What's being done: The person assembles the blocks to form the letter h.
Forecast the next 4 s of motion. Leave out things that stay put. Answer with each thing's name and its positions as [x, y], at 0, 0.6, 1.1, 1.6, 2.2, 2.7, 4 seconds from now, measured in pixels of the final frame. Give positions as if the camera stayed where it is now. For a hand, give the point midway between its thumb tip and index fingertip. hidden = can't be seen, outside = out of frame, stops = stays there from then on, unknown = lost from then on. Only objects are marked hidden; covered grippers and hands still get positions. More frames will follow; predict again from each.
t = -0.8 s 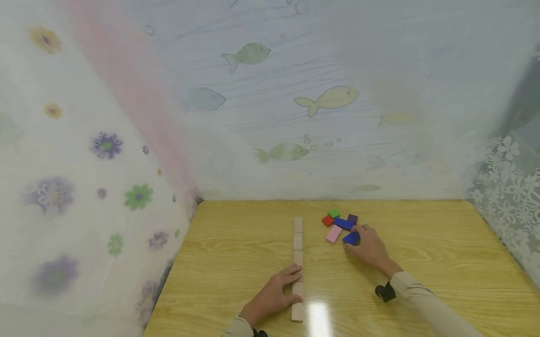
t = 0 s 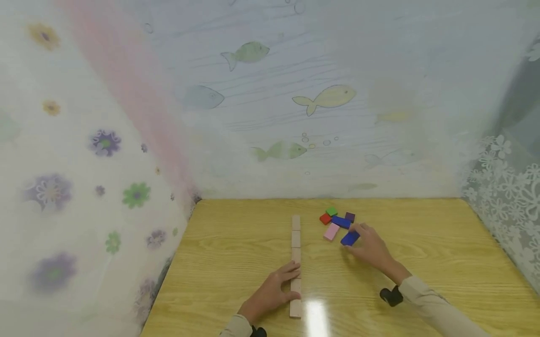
blue rectangular block: [350, 239] [347, 248] [342, 260] [340, 267] [335, 277] [331, 288] [337, 303]
right hand: [344, 239] [341, 250] [336, 262] [334, 269] [330, 279] [326, 291] [331, 307]

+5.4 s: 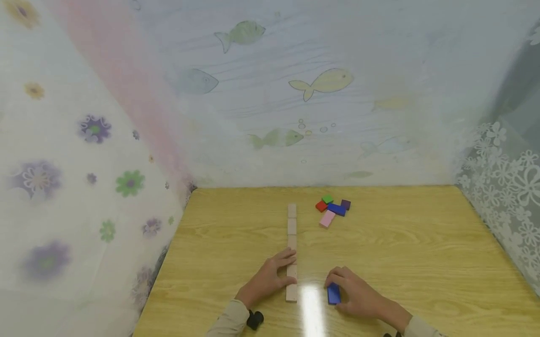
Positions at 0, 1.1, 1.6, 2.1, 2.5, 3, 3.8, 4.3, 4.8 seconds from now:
right hand: [327, 296] [326, 297] [328, 280] [333, 262] [336, 248] [338, 233] [333, 214] [330, 211] [329, 212]

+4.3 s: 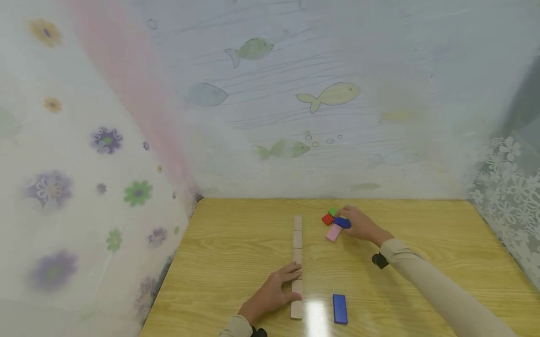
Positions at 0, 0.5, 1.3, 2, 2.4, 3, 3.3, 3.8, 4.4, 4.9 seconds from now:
blue rectangular block: [342, 223] [341, 223] [344, 226] [348, 229] [350, 229] [353, 229] [354, 230] [353, 236] [352, 240] [351, 245]
right hand: [337, 224] [336, 224] [336, 226] [343, 228] [346, 230] [348, 230] [348, 231] [347, 237] [346, 239] [345, 245]

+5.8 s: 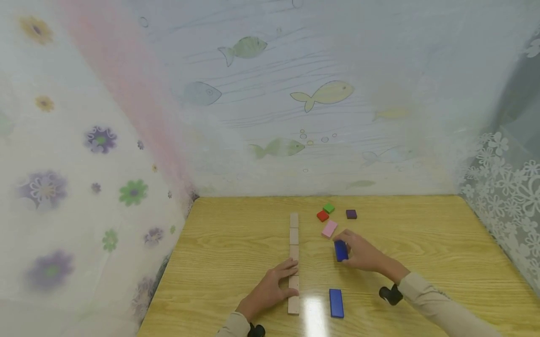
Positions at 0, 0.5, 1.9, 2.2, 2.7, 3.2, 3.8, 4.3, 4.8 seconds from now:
blue rectangular block: [341, 250] [338, 257] [334, 271] [334, 273] [333, 276] stops
right hand: [335, 251] [332, 258] [327, 273] [327, 273] [329, 275] [325, 285] stops

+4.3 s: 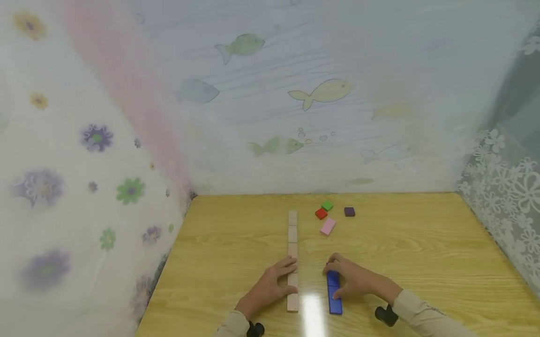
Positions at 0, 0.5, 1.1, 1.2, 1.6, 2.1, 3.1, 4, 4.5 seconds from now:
right hand: [324, 285] [324, 284] [325, 260] [325, 256] [325, 246] [327, 237] [329, 225] stops

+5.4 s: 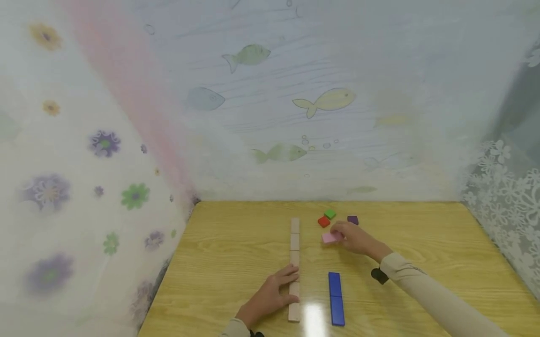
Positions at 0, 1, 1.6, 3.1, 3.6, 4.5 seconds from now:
pink rectangular block: [332, 238] [326, 245] [322, 251] [310, 254] stops
right hand: [332, 236] [327, 245] [323, 250] [310, 255] stops

